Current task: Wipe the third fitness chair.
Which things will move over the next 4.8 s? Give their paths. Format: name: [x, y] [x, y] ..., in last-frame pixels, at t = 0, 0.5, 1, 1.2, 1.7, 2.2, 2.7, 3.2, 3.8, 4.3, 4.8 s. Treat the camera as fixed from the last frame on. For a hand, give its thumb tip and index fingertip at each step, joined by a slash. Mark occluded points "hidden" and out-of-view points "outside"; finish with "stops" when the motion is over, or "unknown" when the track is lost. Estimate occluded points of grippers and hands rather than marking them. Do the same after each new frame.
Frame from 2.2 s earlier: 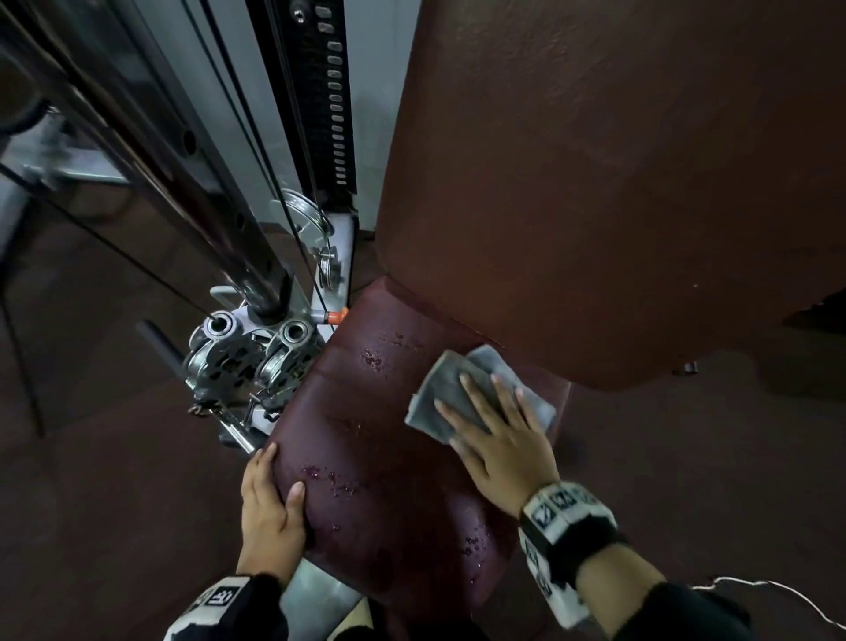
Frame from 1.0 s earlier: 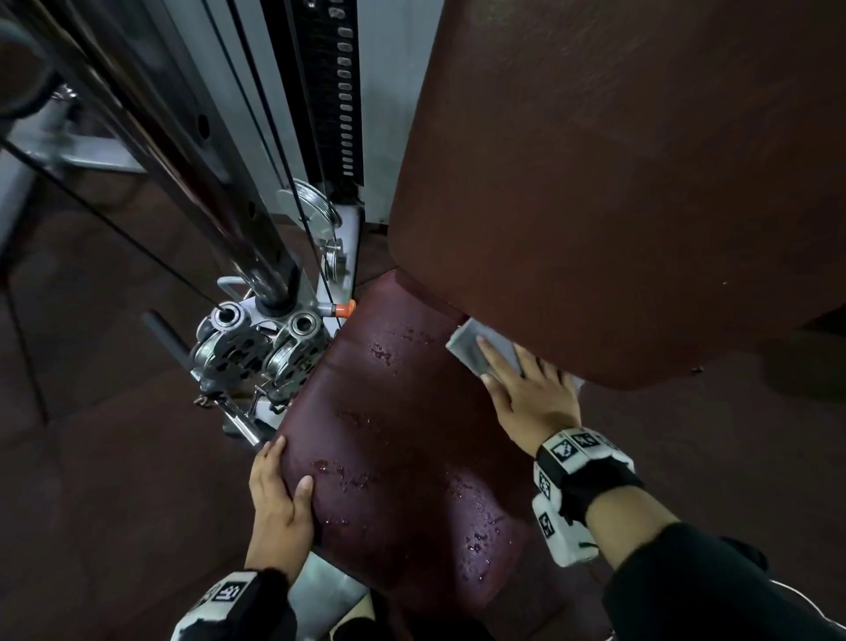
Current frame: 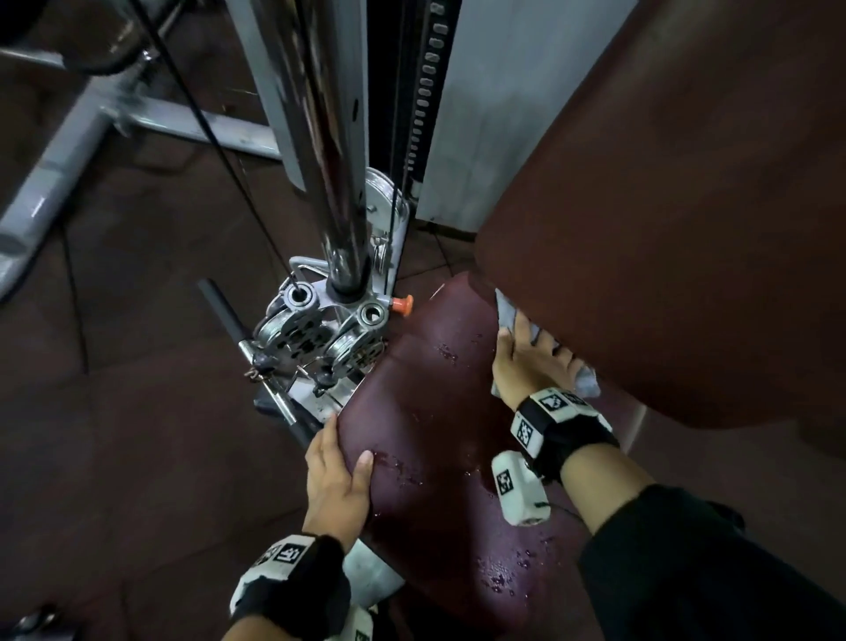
grey cleaning cloth: [531, 340] [446, 337] [455, 285] [438, 334] [464, 285] [496, 346] [572, 443] [509, 502] [547, 470] [566, 547] [490, 566]
right hand: [509, 332]/[525, 308] [435, 381]/[415, 354] [440, 305]/[430, 278] [420, 370]/[399, 347] [455, 306]/[448, 273] [488, 385]/[470, 351] [559, 484]/[544, 430] [487, 558]/[467, 505] [522, 511]/[505, 461] [566, 592]/[533, 547] [481, 624]/[446, 596]

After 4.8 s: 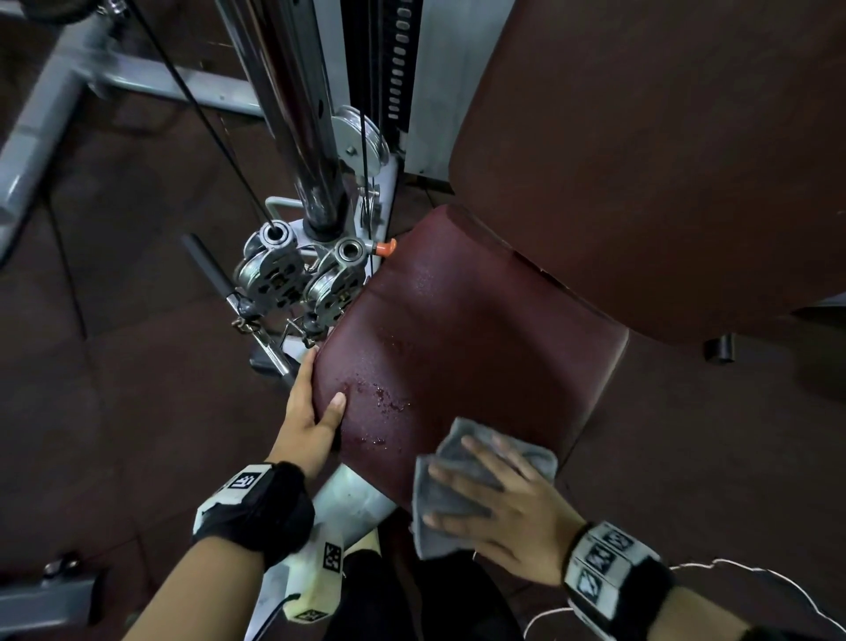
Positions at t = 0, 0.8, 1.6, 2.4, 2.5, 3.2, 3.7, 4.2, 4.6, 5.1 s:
grey cleaning cloth: [471, 484] [452, 425] [437, 410] [405, 433] [409, 395] [418, 442] [329, 361] [445, 411] [444, 424] [585, 389]
left hand: [345, 394]/[317, 346] [417, 437]/[390, 384] [518, 462]/[480, 390] [488, 466]/[452, 403] [489, 432]/[462, 368] [487, 480]/[454, 414] [379, 358]/[331, 332] [522, 450]/[494, 391] [381, 413]/[370, 366] [392, 414]/[367, 371]
right hand: [462, 535]/[427, 511] [476, 406]/[461, 361] [529, 365]/[545, 334] [530, 367]/[546, 335] [529, 366]/[546, 335] [530, 366]/[546, 334] [529, 368]/[546, 333] [528, 366]/[544, 333] [427, 415]/[440, 359] [583, 368]/[609, 338]

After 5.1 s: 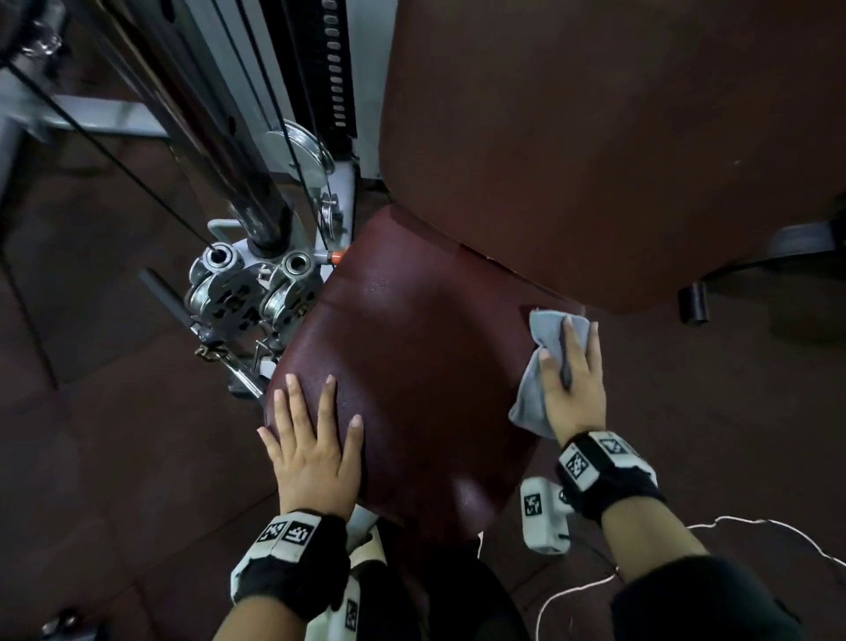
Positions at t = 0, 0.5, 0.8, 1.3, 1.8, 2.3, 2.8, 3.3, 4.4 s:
grey cleaning cloth: [547, 370] [555, 378] [504, 483] [492, 490] [478, 501] [474, 498] [464, 485] [426, 508] [307, 386]
left hand: [356, 422]/[329, 382] [358, 421]/[327, 379] [358, 420]/[328, 377] [355, 430]/[326, 381] [345, 441]/[323, 386] [374, 532]/[356, 479] [529, 517]/[481, 456] [436, 494]/[364, 499] [311, 383]/[290, 334]
right hand: [543, 349]/[565, 316] [565, 348]/[588, 324] [512, 457]/[545, 426] [503, 465]/[543, 441] [465, 481]/[506, 448] [434, 509]/[450, 454] [530, 470]/[499, 448] [506, 456]/[498, 410] [457, 413]/[512, 358]

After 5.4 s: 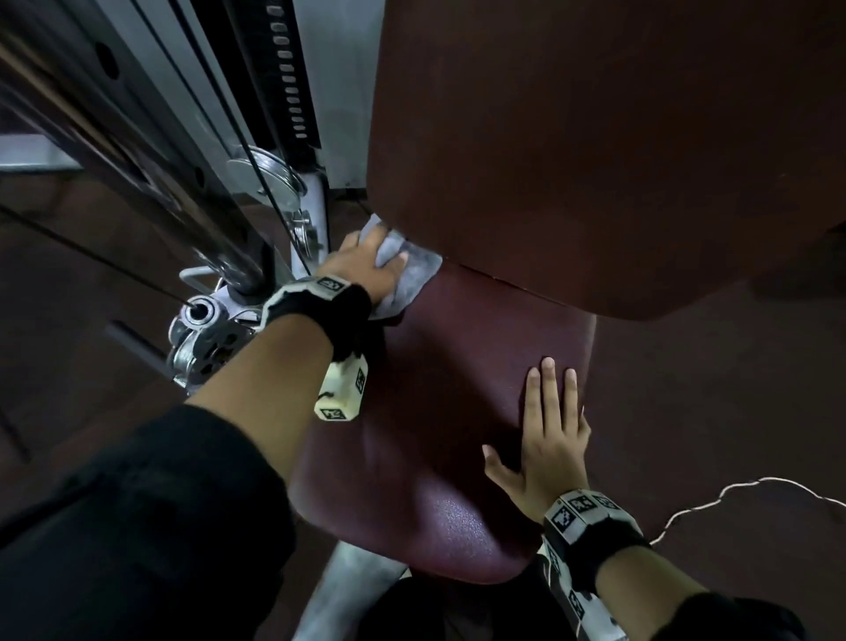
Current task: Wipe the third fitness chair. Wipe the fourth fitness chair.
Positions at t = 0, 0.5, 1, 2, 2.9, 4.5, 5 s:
grey cleaning cloth: [399, 270] [353, 345] hidden hidden hidden hidden hidden
left hand: [402, 254]/[383, 222] [346, 344]/[340, 296] unknown

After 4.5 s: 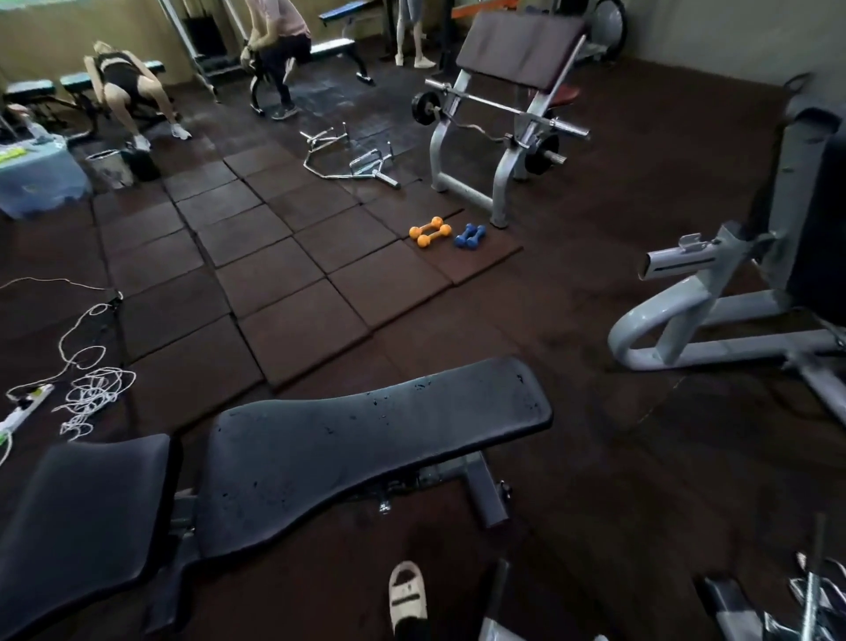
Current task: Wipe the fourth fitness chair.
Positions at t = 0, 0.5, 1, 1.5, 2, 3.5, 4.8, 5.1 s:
grey cleaning cloth: hidden hidden [515, 415] [509, 406] [521, 419] [530, 413] [526, 429] [510, 435]

